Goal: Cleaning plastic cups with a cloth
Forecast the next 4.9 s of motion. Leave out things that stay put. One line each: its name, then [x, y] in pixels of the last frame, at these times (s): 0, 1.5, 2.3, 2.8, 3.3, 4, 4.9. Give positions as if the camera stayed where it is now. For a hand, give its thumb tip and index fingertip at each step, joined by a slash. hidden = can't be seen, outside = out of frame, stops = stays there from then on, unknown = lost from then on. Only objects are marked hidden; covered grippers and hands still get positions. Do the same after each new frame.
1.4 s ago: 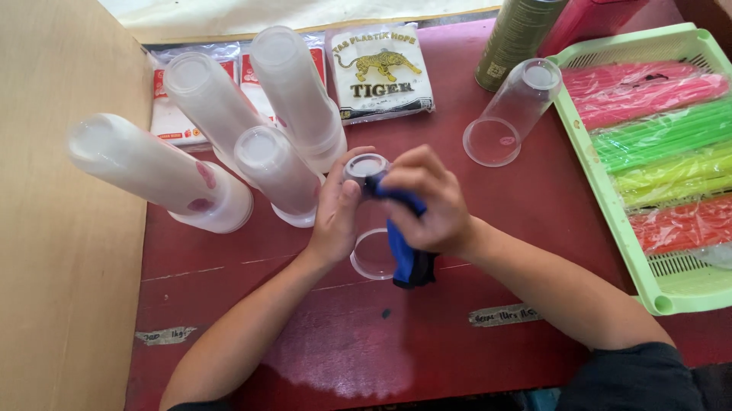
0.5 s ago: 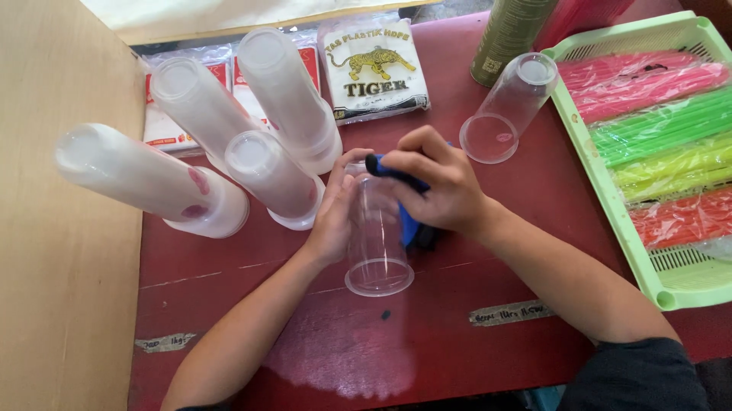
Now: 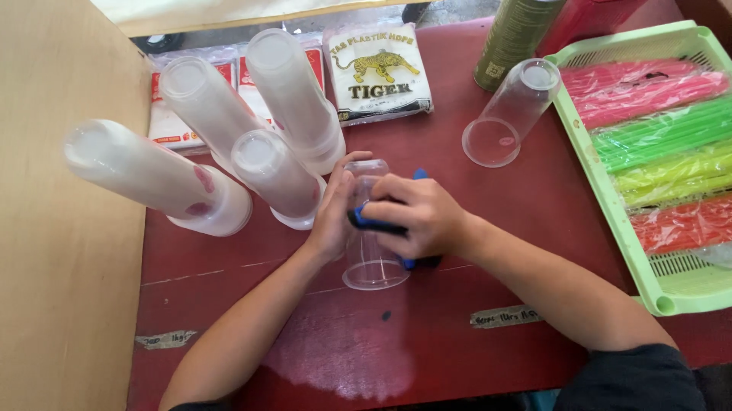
clear plastic cup with pink sticker: [372, 226] [374, 230] [371, 232] [370, 224] [371, 226] [372, 244] [372, 235]
blue and black cloth: [409, 237] [411, 221] [419, 241] [415, 236] [418, 270] [418, 247] [416, 236]
left hand: [344, 171]/[363, 153] [356, 178]/[374, 158] [353, 175]/[369, 163] [349, 170]/[366, 161] [352, 173]/[370, 163] [365, 179]/[380, 178] [363, 180]/[381, 167]
right hand: [371, 226]/[360, 215] [392, 166]/[383, 153] [374, 219]/[359, 207] [383, 187]/[373, 176] [378, 248]/[365, 239] [384, 206]/[375, 190] [395, 180]/[390, 167]

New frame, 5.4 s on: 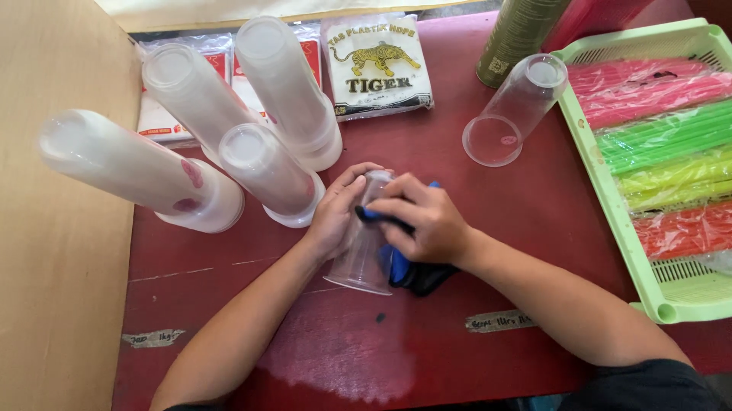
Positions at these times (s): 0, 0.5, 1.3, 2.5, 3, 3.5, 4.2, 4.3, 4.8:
blue and black cloth: [409, 258] [415, 237] [416, 238] [413, 247] [411, 269] [410, 270] [408, 263] [407, 264] [410, 238]
right hand: [380, 220]/[369, 207] [394, 186]/[385, 172] [398, 181]/[393, 169] [390, 197]/[383, 184] [371, 242]/[365, 234] [372, 243]/[361, 234] [372, 236]/[367, 217] [371, 243]/[361, 229] [386, 194]/[385, 180]

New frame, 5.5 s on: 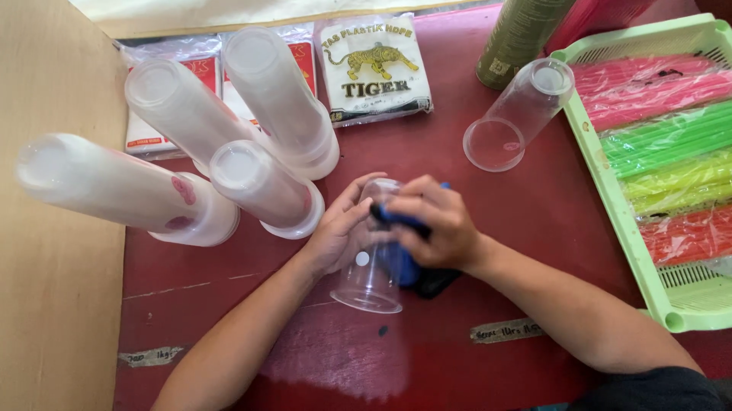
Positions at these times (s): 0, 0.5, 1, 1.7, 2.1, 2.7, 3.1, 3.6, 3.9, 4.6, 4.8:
clear plastic cup with pink sticker: [373, 248] [371, 253] [369, 257] [371, 247] [374, 239] [378, 211] [384, 218] [383, 219] [386, 222] [378, 218] [375, 218]
blue and black cloth: [414, 265] [417, 255] [413, 274] [413, 261] [420, 233] [423, 252] [446, 257] [432, 261] [446, 258] [424, 250] [412, 250]
left hand: [369, 200]/[382, 174] [360, 191]/[389, 179] [363, 197]/[376, 188] [358, 191]/[382, 181] [369, 193]/[379, 161] [410, 228]/[385, 168] [414, 229]/[397, 179] [418, 243]/[409, 191] [417, 238]/[392, 176] [414, 251]/[375, 179] [402, 250]/[365, 184]
right hand: [387, 225]/[382, 208] [399, 201]/[396, 188] [380, 247]/[375, 232] [383, 218]/[378, 201] [407, 170]/[405, 154] [399, 231]/[388, 220] [417, 215]/[398, 212] [404, 233]/[382, 232] [423, 187]/[408, 183] [405, 182]/[397, 173] [399, 200]/[396, 186]

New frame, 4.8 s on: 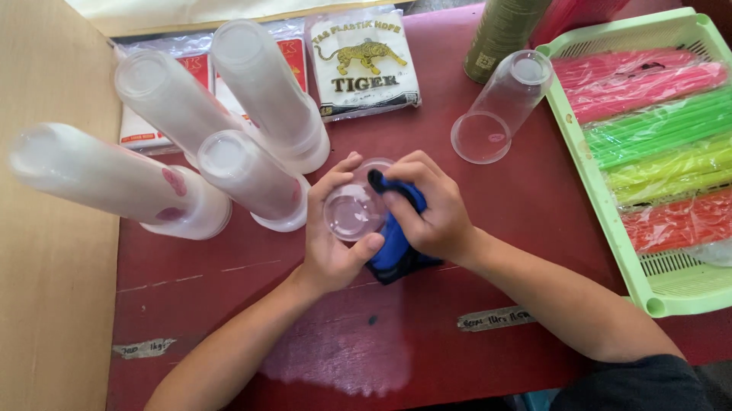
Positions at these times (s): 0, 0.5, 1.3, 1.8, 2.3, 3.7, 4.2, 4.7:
clear plastic cup with pink sticker: [359, 205] [363, 209] [365, 214] [363, 214] [361, 199] [365, 221] [364, 213] [364, 215]
blue and black cloth: [398, 237] [407, 235] [403, 249] [402, 252] [400, 235] [420, 244] [420, 247] [426, 266]
left hand: [385, 235]/[350, 173] [388, 251]/[349, 187] [390, 267]/[352, 200] [388, 262]/[352, 203] [383, 249]/[335, 163] [348, 178]/[371, 162] [350, 180]/[358, 155] [350, 179]/[357, 155]
right hand: [385, 190]/[382, 176] [397, 170]/[397, 162] [391, 185]/[387, 178] [383, 194]/[377, 185] [388, 179]/[389, 164] [379, 197]/[366, 188] [383, 208]/[370, 200] [383, 233]/[364, 226]

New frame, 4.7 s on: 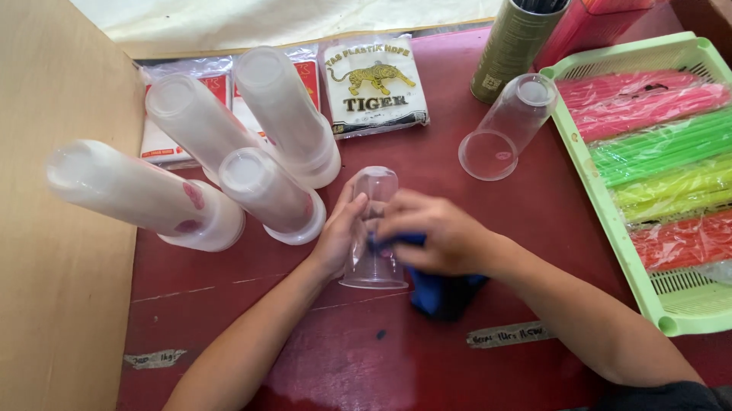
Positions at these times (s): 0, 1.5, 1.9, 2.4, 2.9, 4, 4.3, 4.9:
blue and black cloth: [435, 281] [418, 243] [412, 254] [415, 255] [410, 260] [405, 276] [405, 269] [413, 263]
right hand: [392, 248]/[374, 241] [398, 187]/[390, 171] [379, 211]/[373, 199] [389, 203]/[376, 197] [385, 212]/[373, 205] [373, 258]/[365, 250] [374, 248]/[364, 237] [386, 222]/[378, 206]

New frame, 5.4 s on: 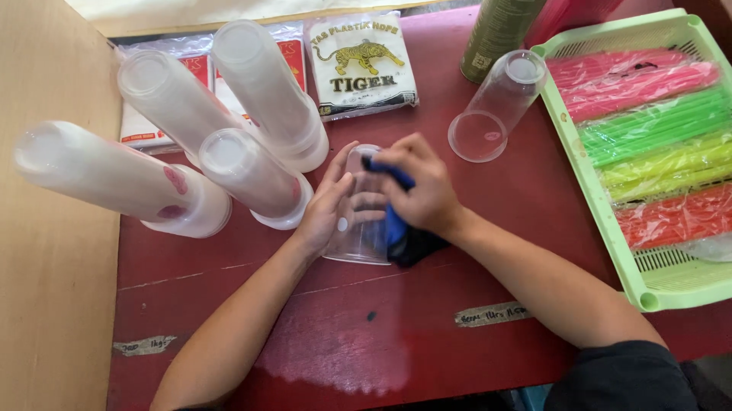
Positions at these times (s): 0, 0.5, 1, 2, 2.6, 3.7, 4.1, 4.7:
blue and black cloth: [404, 231] [407, 228] [405, 239] [398, 245] [407, 242] [404, 241] [400, 249] [402, 240]
left hand: [349, 176]/[354, 144] [353, 178]/[362, 150] [338, 175]/[351, 150] [348, 180]/[358, 153] [341, 176]/[348, 150] [354, 185]/[366, 158] [344, 173]/[357, 150] [346, 176]/[352, 143]
right hand: [383, 176]/[373, 160] [385, 178]/[383, 164] [379, 191]/[372, 178] [370, 208]/[361, 198] [366, 205]/[361, 191] [376, 191]/[367, 180] [367, 206]/[361, 197] [371, 193]/[366, 180]

